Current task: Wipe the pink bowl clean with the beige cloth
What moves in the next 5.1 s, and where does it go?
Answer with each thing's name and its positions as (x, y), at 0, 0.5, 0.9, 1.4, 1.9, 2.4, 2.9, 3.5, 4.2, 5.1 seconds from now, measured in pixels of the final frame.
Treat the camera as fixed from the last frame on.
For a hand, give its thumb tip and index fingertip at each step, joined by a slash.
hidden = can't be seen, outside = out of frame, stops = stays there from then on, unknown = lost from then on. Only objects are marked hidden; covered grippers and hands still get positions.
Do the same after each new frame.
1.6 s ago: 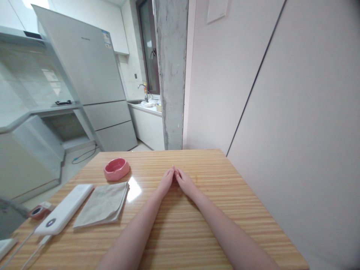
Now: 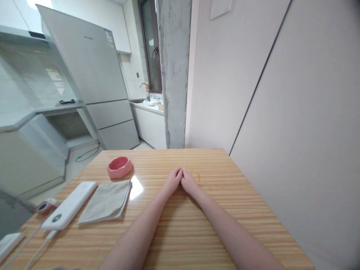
pink bowl: (120, 167) (120, 167) (146, 166) (177, 165) (177, 166) (177, 170) (177, 170) (177, 169) (177, 168) (174, 167)
beige cloth: (107, 201) (107, 201) (107, 201) (107, 201) (107, 201) (107, 201) (134, 196) (186, 166) (184, 170) (182, 173)
left hand: (183, 171)/(185, 173) (158, 161)/(158, 161) unknown
right hand: (179, 174)/(175, 171) (177, 173)/(176, 168) (179, 169)/(176, 170) (186, 165)/(185, 160) (185, 166)/(183, 162) (186, 165)/(183, 163) (185, 165)/(185, 160) (190, 161)/(185, 160) (177, 179)/(176, 171) (176, 179)/(172, 172)

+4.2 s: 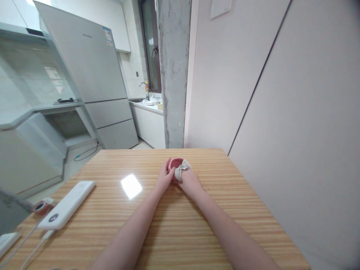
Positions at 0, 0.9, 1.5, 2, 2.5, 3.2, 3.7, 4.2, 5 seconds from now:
left hand: (175, 167)/(171, 158) (171, 165)/(164, 160) (172, 165)/(163, 159) (174, 164)/(164, 158) (174, 164)/(165, 158) (171, 163)/(164, 156) (175, 165)/(166, 158) (176, 165)/(165, 156) (171, 163)/(162, 156)

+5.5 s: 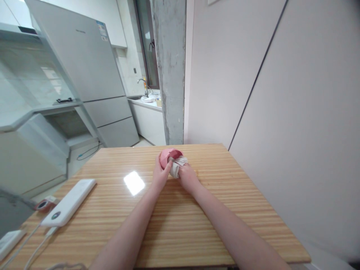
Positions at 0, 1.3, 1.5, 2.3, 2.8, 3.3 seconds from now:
pink bowl: (170, 157) (170, 159) (170, 158) (171, 157) (170, 159) (170, 165)
beige cloth: (178, 166) (177, 167) (177, 167) (179, 165) (177, 167) (186, 158)
right hand: (176, 172)/(171, 168) (176, 172)/(172, 169) (176, 173)/(171, 168) (178, 173)/(172, 168) (175, 175)/(170, 169) (185, 166)/(180, 155)

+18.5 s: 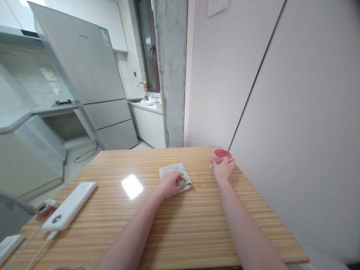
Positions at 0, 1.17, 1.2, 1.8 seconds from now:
left hand: (182, 186)/(181, 184) (154, 162)/(152, 167) (156, 163)/(153, 169) (152, 161)/(152, 163)

